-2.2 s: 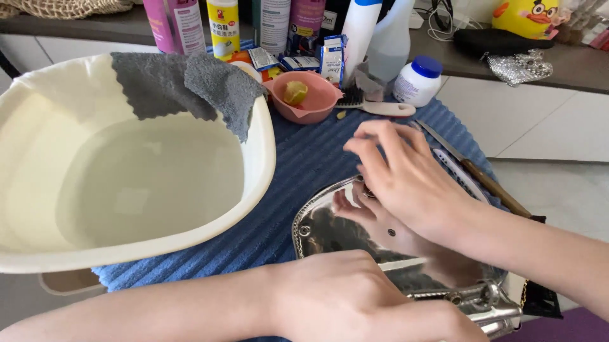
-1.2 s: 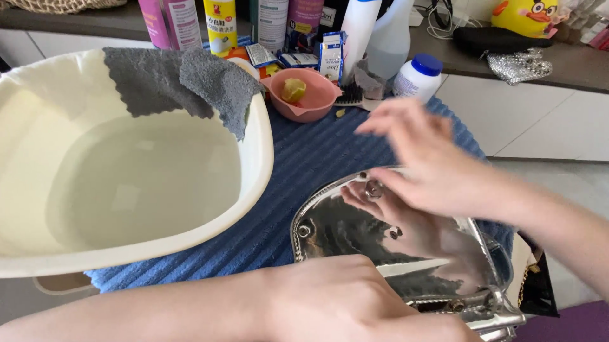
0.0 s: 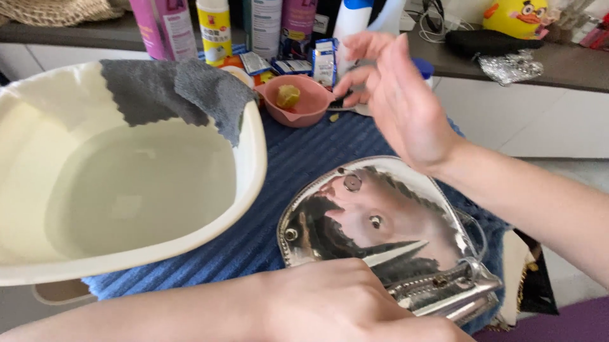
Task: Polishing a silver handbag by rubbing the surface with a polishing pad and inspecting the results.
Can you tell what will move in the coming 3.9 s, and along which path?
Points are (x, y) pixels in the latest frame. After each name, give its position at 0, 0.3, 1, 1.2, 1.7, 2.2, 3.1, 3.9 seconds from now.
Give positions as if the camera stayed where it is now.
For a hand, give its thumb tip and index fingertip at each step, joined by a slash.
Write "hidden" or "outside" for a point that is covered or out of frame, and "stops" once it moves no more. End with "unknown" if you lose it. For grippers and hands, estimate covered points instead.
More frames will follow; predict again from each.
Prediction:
silver metallic handbag: (388, 242) (394, 252) (393, 246) (396, 245) (399, 243) (396, 244) (382, 261) (373, 271)
left hand: outside outside/(464, 340) outside outside/(468, 341) outside/(446, 330) outside/(411, 335) (375, 166)/(385, 150) (388, 118)/(367, 127)
right hand: (401, 44)/(348, 51) (388, 103)/(338, 120) (399, 91)/(365, 84) (418, 72)/(345, 79) (411, 41)/(345, 57) (403, 36)/(336, 58) (450, 220)/(419, 198) (429, 245)/(400, 200)

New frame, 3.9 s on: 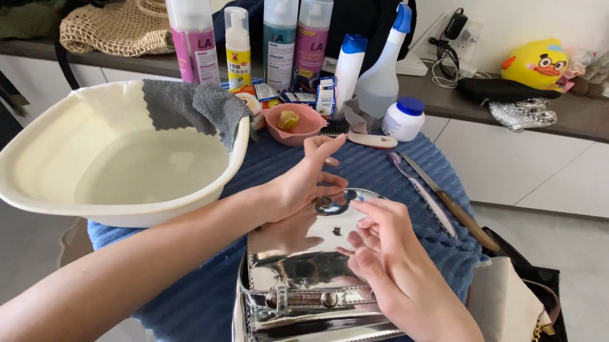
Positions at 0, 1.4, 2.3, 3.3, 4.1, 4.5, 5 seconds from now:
silver metallic handbag: (319, 266) (319, 277) (316, 274) (312, 266) (312, 267) (318, 269) (334, 265)
left hand: (340, 134)/(338, 146) (337, 185)/(338, 170) (298, 173)/(303, 134) (338, 125)/(330, 116) (349, 130)/(341, 127) (298, 115)/(289, 124) (325, 130)/(330, 133)
right hand: (362, 243)/(354, 208) (382, 254)/(383, 196) (378, 256)/(383, 200) (366, 248)/(374, 197) (332, 207)/(345, 164) (326, 188)/(342, 151) (446, 163)/(418, 204)

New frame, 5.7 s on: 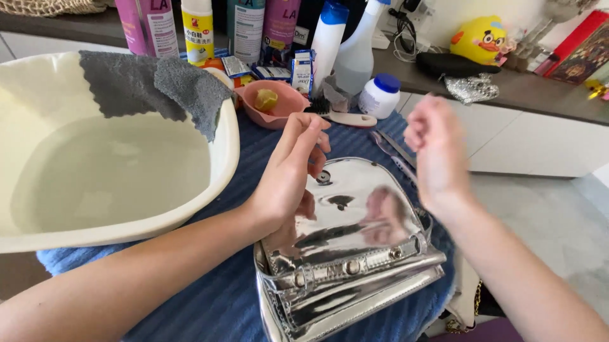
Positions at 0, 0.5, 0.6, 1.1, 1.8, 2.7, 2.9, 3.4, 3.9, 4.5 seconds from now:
silver metallic handbag: (344, 242) (346, 244) (345, 243) (343, 241) (337, 240) (338, 235) (335, 236) (337, 237) (335, 233) (333, 229)
left hand: (311, 117)/(327, 124) (307, 119)/(326, 126) (308, 119)/(325, 127) (308, 122)/(327, 128) (299, 117)/(320, 122) (302, 119)/(318, 131) (303, 120)/(316, 132) (304, 121)/(318, 134) stops
right hand: (420, 100)/(415, 124) (378, 125)/(384, 158) (401, 122)/(399, 153) (406, 134)/(402, 143) (409, 145)/(391, 136) (395, 201)/(366, 195) (363, 208)/(339, 186) (378, 229)/(346, 208) (371, 145)/(352, 205) (373, 135)/(339, 215)

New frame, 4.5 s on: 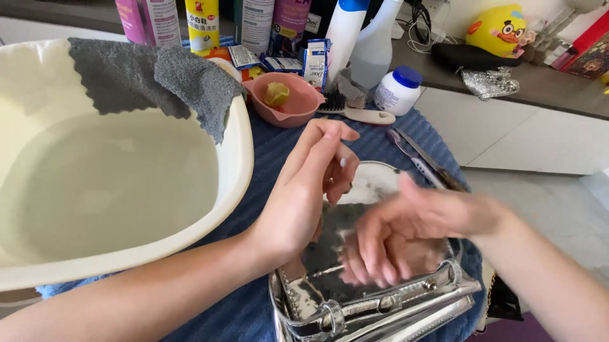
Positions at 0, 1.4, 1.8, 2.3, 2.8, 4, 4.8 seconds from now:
silver metallic handbag: (369, 261) (367, 267) (367, 269) (373, 265) (370, 271) (398, 257) (418, 173)
left hand: (336, 129)/(352, 145) (330, 132)/(346, 145) (334, 137)/(340, 166) (340, 175)/(339, 195) (347, 183)/(343, 204) unknown
right hand: (421, 151)/(378, 246) (399, 130)/(389, 123) (397, 134)/(390, 122) (354, 129)/(347, 162) (340, 105)/(332, 124) (497, 172)/(510, 160) outside

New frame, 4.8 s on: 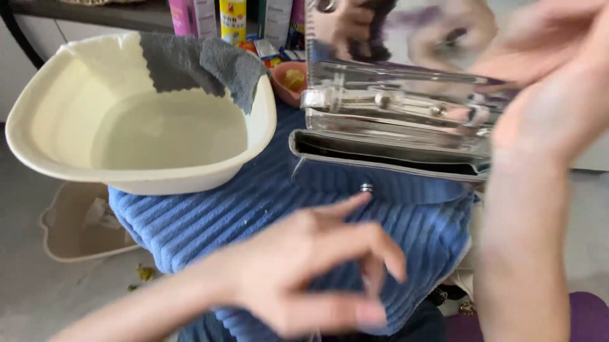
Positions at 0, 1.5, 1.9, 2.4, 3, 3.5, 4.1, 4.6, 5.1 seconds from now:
silver metallic handbag: (395, 109) (409, 167) (404, 173) (435, 166) (474, 215) (369, 196) (370, 170) (379, 179) (386, 166)
left hand: (374, 307)/(393, 276) (372, 165)/(369, 150) (374, 120)/(356, 96) (390, 127)/(374, 88) (338, 140)/(319, 96) (327, 249)/(294, 193) (344, 240)/(339, 193) (340, 214)/(319, 155) (360, 132)/(353, 117)
right hand: outside (442, 215)/(459, 189) (466, 230)/(461, 196) (534, 129)/(527, 165) (552, 69)/(543, 104) (298, 78)/(305, 95) (382, 105)/(394, 61) (423, 160)/(429, 139) (398, 194)/(394, 152)

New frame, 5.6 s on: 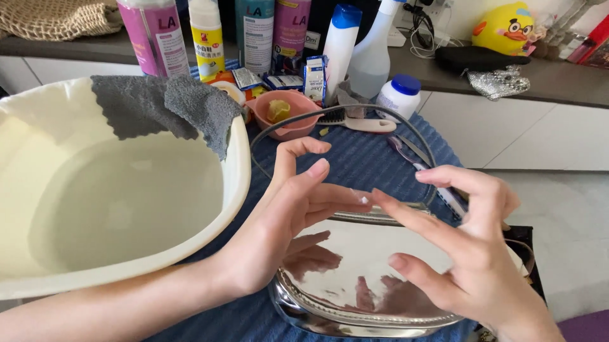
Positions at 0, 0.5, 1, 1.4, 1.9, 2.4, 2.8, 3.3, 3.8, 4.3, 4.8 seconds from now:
silver metallic handbag: (366, 268) (347, 260) (341, 262) (343, 266) (348, 263) (342, 262) (344, 260) (347, 265) (348, 265) (356, 273) (362, 277)
left hand: (322, 162)/(329, 160) (314, 170)/(319, 170) (304, 173)/(319, 169) (308, 174)/(324, 173) (311, 169)/(326, 172) (313, 182)/(325, 180) (303, 180)/(316, 176) (291, 178)/(310, 171) (285, 181)/(309, 174) (301, 186)/(321, 182) (319, 190)/(333, 192)
right hand: (393, 254)/(383, 198) (382, 312)/(358, 260) (385, 319)/(349, 254) (375, 272)/(364, 215) (386, 276)/(365, 237) (374, 318)/(345, 279) (339, 339)/(347, 299) (311, 306)/(284, 251) outside/(276, 291) outside/(355, 305) (396, 314)/(389, 248)

